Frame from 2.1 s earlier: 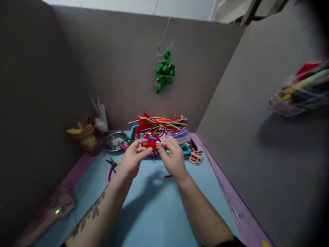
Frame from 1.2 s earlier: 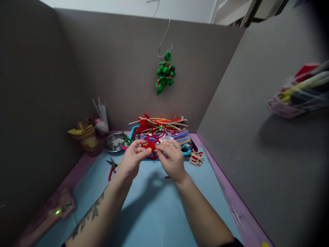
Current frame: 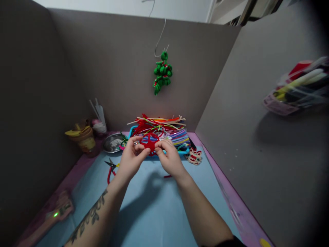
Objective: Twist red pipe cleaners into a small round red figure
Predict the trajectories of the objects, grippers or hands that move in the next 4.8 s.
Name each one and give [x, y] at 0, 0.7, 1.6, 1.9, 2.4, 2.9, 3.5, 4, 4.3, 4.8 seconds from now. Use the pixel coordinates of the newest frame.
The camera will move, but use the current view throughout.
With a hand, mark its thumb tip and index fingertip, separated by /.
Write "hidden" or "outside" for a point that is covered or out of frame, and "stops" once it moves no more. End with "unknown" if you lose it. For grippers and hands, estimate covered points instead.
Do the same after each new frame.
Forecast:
left hand: [150, 148]/[143, 139] [153, 150]/[146, 141] [152, 150]/[144, 142] [148, 145]/[141, 139] [148, 147]/[142, 139] [150, 149]/[143, 139] [145, 144]/[139, 137] [147, 145]/[138, 133] [149, 148]/[139, 132] [151, 150]/[141, 133]
right hand: [157, 147]/[154, 151] [157, 147]/[155, 152] [155, 147]/[156, 153] [155, 148]/[154, 145] [154, 148]/[154, 145] [155, 148]/[155, 152] [150, 152]/[152, 149] [152, 152]/[149, 152] [157, 150]/[153, 150] [157, 147]/[155, 148]

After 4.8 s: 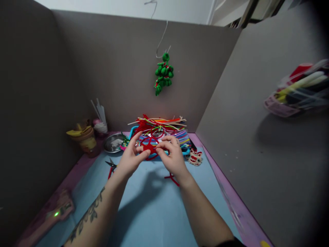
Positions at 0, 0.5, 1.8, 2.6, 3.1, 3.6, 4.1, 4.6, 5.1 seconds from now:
round red pipe cleaner figure: [150, 146] [147, 145] [147, 148] [149, 148] [155, 140] [155, 142] [154, 142] [151, 143] [146, 143]
left hand: [152, 150]/[142, 133] [149, 147]/[138, 132] [149, 148]/[139, 138] [147, 150]/[137, 130] [153, 150]/[147, 147] [153, 151]/[146, 144] [152, 149]/[144, 142] [151, 149]/[142, 135] [145, 144]/[137, 137]
right hand: [158, 148]/[156, 149] [154, 152]/[153, 153] [152, 151]/[151, 152] [151, 152]/[153, 154] [157, 144]/[159, 144] [155, 145]/[156, 146] [155, 145]/[156, 146] [153, 148]/[153, 150] [151, 151]/[153, 149]

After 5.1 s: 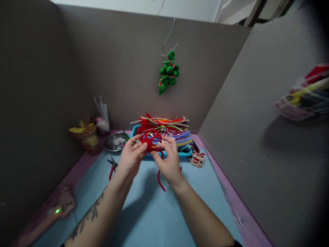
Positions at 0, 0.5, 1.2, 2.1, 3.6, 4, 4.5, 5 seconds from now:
round red pipe cleaner figure: [150, 143] [152, 143] [154, 145] [152, 143] [139, 137] [146, 140] [151, 143] [151, 143]
left hand: [149, 144]/[140, 136] [153, 147]/[145, 139] [154, 147]/[144, 135] [154, 147]/[143, 143] [140, 138]/[129, 137] [147, 141]/[137, 139] [152, 145]/[144, 142] [153, 145]/[145, 142]
right hand: [154, 151]/[156, 149] [160, 148]/[159, 149] [162, 146]/[159, 149] [160, 148]/[157, 149] [152, 163]/[155, 165] [169, 145]/[168, 143] [156, 147]/[158, 153] [153, 151]/[155, 149]

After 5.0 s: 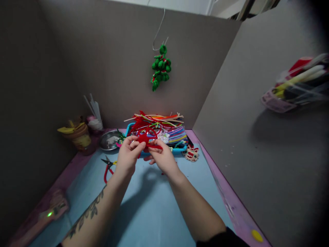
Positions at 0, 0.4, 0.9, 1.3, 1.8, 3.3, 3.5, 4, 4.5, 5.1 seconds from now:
round red pipe cleaner figure: [144, 141] [143, 137] [139, 134] [140, 134] [147, 141] stops
left hand: [146, 143]/[138, 139] [141, 139]/[135, 138] [138, 139]/[134, 137] [138, 139]/[132, 136] [147, 144]/[140, 140] [149, 145]/[141, 142] [149, 146]/[141, 143] [147, 144]/[139, 141] stops
right hand: [147, 148]/[149, 146] [156, 145]/[161, 140] [136, 159]/[143, 167] [150, 162]/[149, 159] [155, 145]/[151, 145] [152, 147]/[150, 143] [152, 147]/[152, 144] [150, 150]/[150, 146] [151, 150]/[150, 146] [150, 149]/[146, 149]

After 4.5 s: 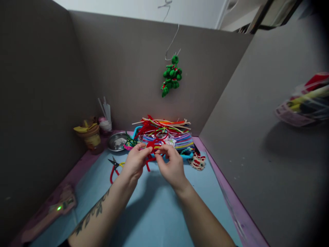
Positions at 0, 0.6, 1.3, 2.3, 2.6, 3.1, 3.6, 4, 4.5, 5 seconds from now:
round red pipe cleaner figure: [153, 146] [153, 146] [150, 143] [147, 140] [152, 143] stops
left hand: [154, 148]/[146, 145] [155, 147]/[146, 145] [150, 144]/[142, 143] [147, 143]/[137, 142] [154, 146]/[143, 145] [155, 148]/[144, 146] [156, 149]/[145, 145] [154, 147]/[144, 145] [157, 149]/[145, 147] [154, 146]/[144, 146]
right hand: [158, 154]/[158, 150] [158, 153]/[154, 152] [152, 160]/[149, 162] [157, 153]/[151, 150] [157, 152]/[153, 150] [158, 152]/[155, 153] [159, 152]/[156, 154] [158, 153]/[155, 149] [159, 153]/[157, 154] [157, 151]/[158, 151]

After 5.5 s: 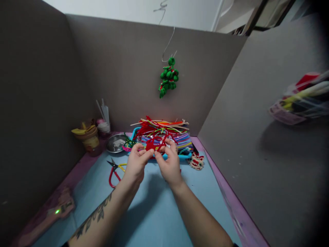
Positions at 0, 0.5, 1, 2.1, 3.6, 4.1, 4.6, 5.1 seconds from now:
round red pipe cleaner figure: [152, 145] [155, 144] [154, 143] [157, 148] [164, 150] [157, 147] [151, 143] [155, 145]
left hand: [155, 149]/[144, 147] [156, 149]/[146, 140] [152, 147]/[143, 140] [153, 154]/[148, 142] [144, 143]/[141, 140] [148, 147]/[148, 143] [147, 146]/[147, 138] [145, 144]/[150, 141]
right hand: [156, 152]/[157, 154] [161, 147]/[162, 150] [159, 151]/[158, 148] [158, 152]/[154, 153] [165, 146]/[167, 144] [164, 147]/[162, 144] [157, 151]/[156, 148] [163, 149]/[161, 146]

